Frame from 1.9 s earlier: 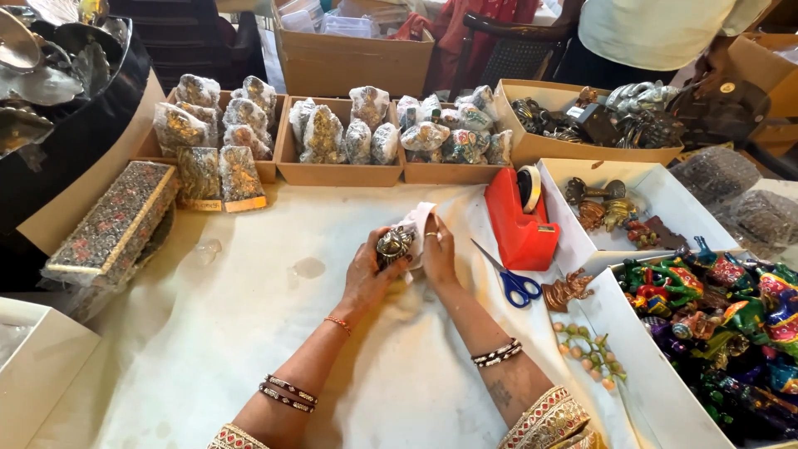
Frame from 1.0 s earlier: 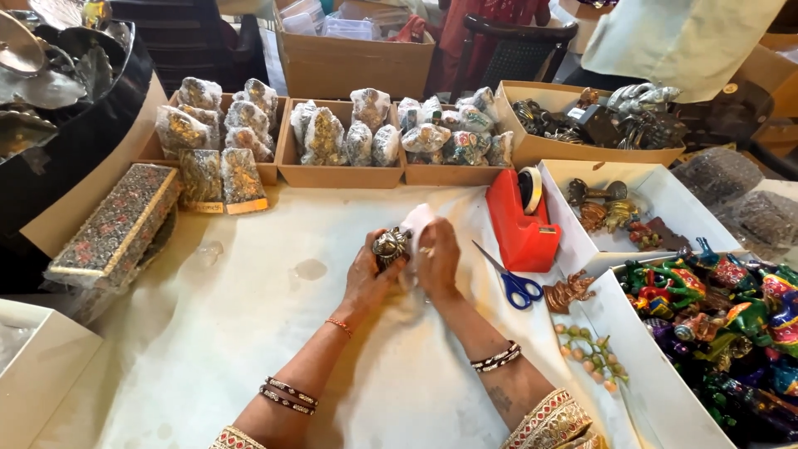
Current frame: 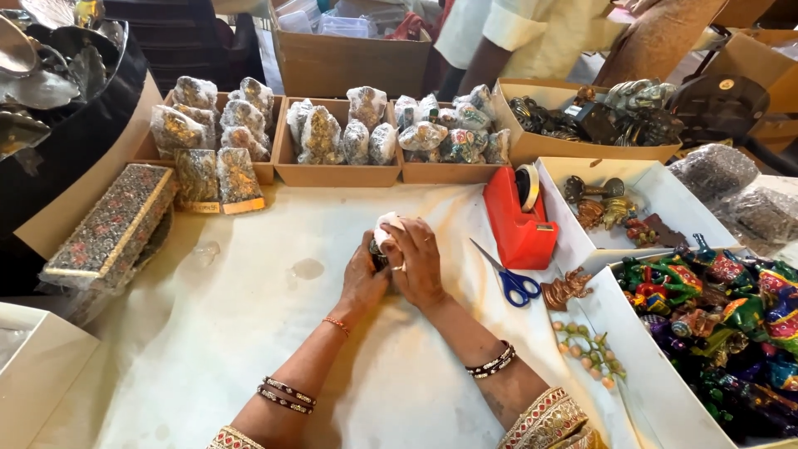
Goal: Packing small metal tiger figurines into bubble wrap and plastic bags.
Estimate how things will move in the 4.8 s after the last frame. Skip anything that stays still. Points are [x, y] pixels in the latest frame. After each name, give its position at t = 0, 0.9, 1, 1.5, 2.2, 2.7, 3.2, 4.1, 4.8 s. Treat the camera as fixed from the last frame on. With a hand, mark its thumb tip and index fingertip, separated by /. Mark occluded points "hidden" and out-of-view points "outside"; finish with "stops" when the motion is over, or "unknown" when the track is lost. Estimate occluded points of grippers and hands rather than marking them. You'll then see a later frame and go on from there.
pale pink cloth: [389, 228] [389, 228] [404, 229] [394, 229] [405, 224] [413, 231] [401, 222] [413, 228] [413, 233]
right hand: [391, 243]/[388, 223] [393, 242]/[389, 225] [412, 234]/[410, 217] [413, 233]/[415, 230] [415, 232]/[416, 216] [423, 225]/[414, 224] [404, 234]/[405, 222] [419, 221]/[411, 221] [422, 224]/[416, 223]

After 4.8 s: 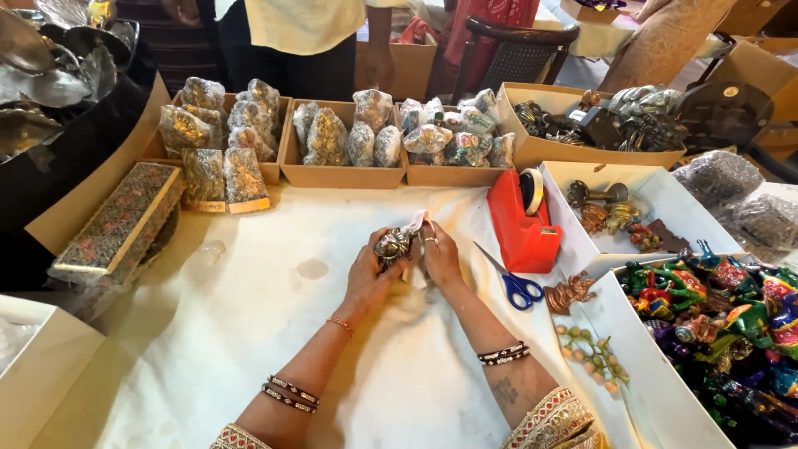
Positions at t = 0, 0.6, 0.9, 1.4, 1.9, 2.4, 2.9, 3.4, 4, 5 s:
small metal tiger figurine: [393, 246] [372, 241] [366, 238] [367, 238] [372, 238] [373, 239] [379, 239] stops
pale pink cloth: [416, 233] [393, 218] [408, 241] [412, 230] [403, 230] [401, 234] [416, 229] [417, 232] [404, 234] [418, 234]
left hand: [407, 262]/[394, 230] [384, 240]/[376, 228] [357, 228]/[358, 225] [360, 231]/[359, 224] [381, 236]/[371, 233] [385, 239]/[371, 227] stops
right hand: [426, 224]/[420, 223] [395, 241]/[391, 212] [405, 239]/[407, 221] [423, 251]/[406, 230] [404, 245]/[404, 227] [407, 245]/[405, 228] [414, 241]/[417, 225] [423, 244]/[419, 228] [411, 247]/[406, 226] [419, 246]/[419, 229]

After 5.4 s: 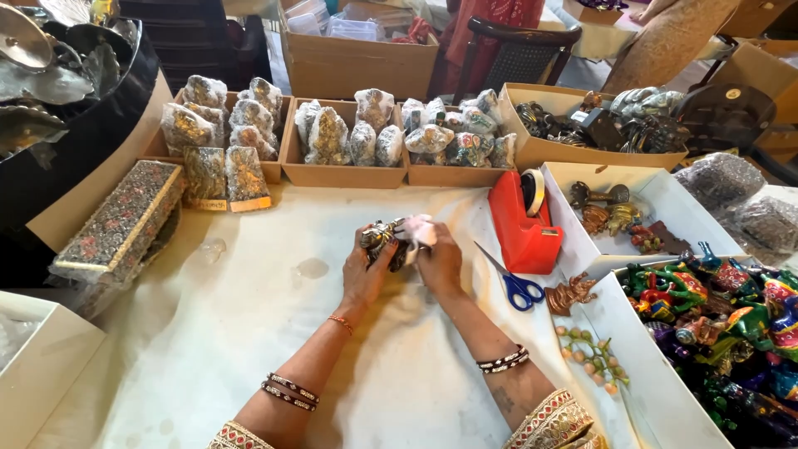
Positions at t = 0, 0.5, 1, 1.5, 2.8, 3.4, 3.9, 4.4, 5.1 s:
small metal tiger figurine: [383, 239] [389, 243] [379, 252] [368, 248] [379, 266] stops
pale pink cloth: [419, 232] [430, 232] [408, 237] [375, 260] [381, 244] [393, 235] stops
left hand: [391, 242]/[375, 226] [400, 253]/[377, 222] [385, 239]/[372, 220] [351, 232]/[359, 226] [365, 240]/[369, 222] [367, 235]/[372, 224] [368, 237]/[372, 223] [360, 231]/[367, 225] [363, 231]/[368, 224]
right hand: [420, 245]/[418, 224] [426, 232]/[422, 228] [400, 248]/[394, 245] [389, 267]/[372, 246] [401, 256]/[387, 236] [405, 250]/[400, 229] [407, 252]/[395, 228] [409, 260]/[393, 233] [406, 254]/[394, 232]

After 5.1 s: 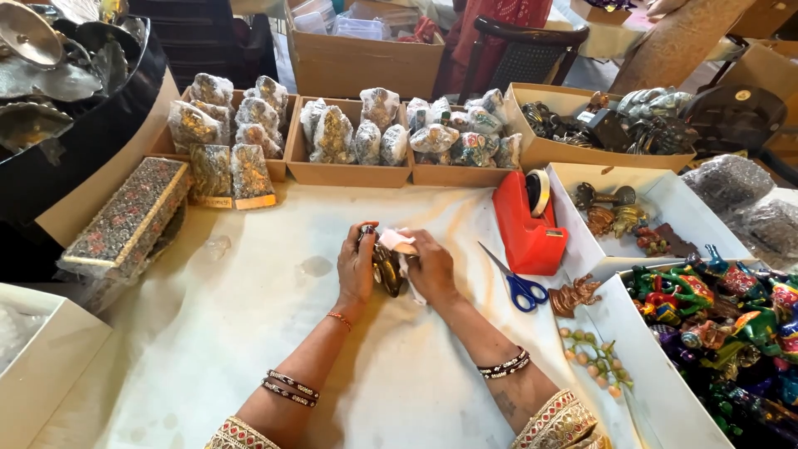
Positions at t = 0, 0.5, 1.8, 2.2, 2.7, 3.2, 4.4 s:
small metal tiger figurine: [385, 266] [388, 265] [389, 263] [386, 254] [391, 258] [406, 261] [392, 249]
pale pink cloth: [398, 244] [406, 241] [403, 244] [414, 239] [412, 238] [423, 228] [423, 233]
left hand: [369, 234]/[374, 227] [371, 237]/[376, 226] [369, 242]/[381, 233] [366, 234]/[371, 228] [411, 260]/[384, 243] [421, 279]/[410, 245] [405, 264]/[390, 231]
right hand: [411, 257]/[400, 235] [418, 251]/[409, 228] [413, 256]/[403, 233] [423, 251]/[418, 230] [420, 247]/[418, 224] [435, 247]/[432, 221] [425, 241]/[430, 220]

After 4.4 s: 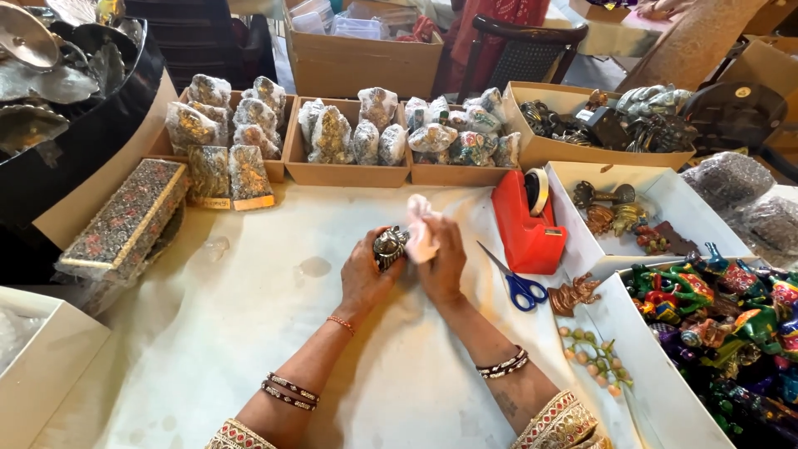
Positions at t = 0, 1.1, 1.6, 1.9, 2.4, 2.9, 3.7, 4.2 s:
pale pink cloth: [420, 229] [402, 241] [393, 252] [409, 241] [396, 251] [387, 258] stops
right hand: [423, 237]/[427, 216] [405, 247]/[405, 224] [399, 258]/[393, 233] [405, 246]/[412, 225] [391, 258]/[397, 231] [387, 266]/[389, 240] [388, 268]/[390, 239] [395, 257]/[407, 231]

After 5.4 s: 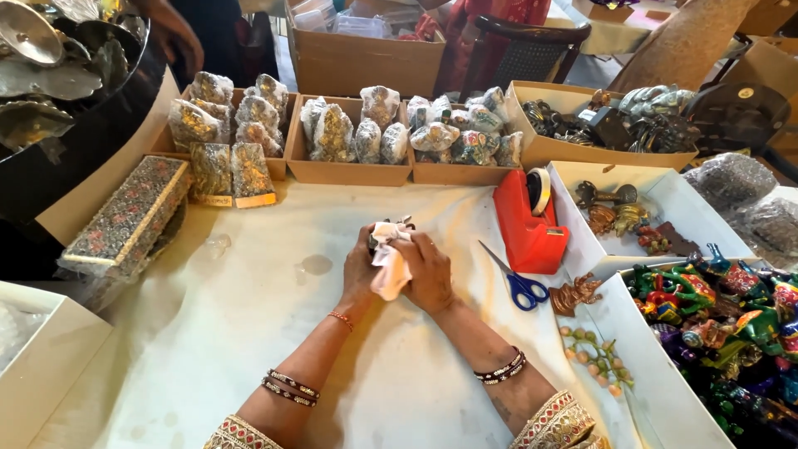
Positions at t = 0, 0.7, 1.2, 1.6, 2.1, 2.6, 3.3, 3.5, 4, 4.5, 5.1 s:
small metal tiger figurine: [378, 241] [379, 237] [390, 242] [394, 244] [391, 256] [390, 256] [392, 256] [392, 256] [393, 256] [393, 251] [395, 248]
pale pink cloth: [390, 259] [407, 243] [454, 216] [464, 230] [464, 230] [464, 230] [464, 230] [464, 230] [464, 230] [464, 230] [487, 228]
left hand: [399, 255]/[380, 226] [396, 247]/[375, 224] [404, 257]/[384, 223] [407, 261]/[387, 223] [381, 241]/[386, 231] [406, 263]/[381, 232] [417, 268]/[398, 260] [405, 265]/[400, 255] [408, 264]/[402, 254] [400, 258]/[392, 233] [412, 265]/[392, 229]
right hand: [392, 265]/[399, 239] [411, 256]/[410, 232] [460, 226]/[492, 197] [425, 229]/[424, 219] [401, 249]/[398, 232] [378, 266]/[369, 247] [380, 271]/[373, 254] [378, 271]/[378, 251] [378, 270]/[374, 250] [384, 260]/[393, 230] [439, 231]/[449, 217]

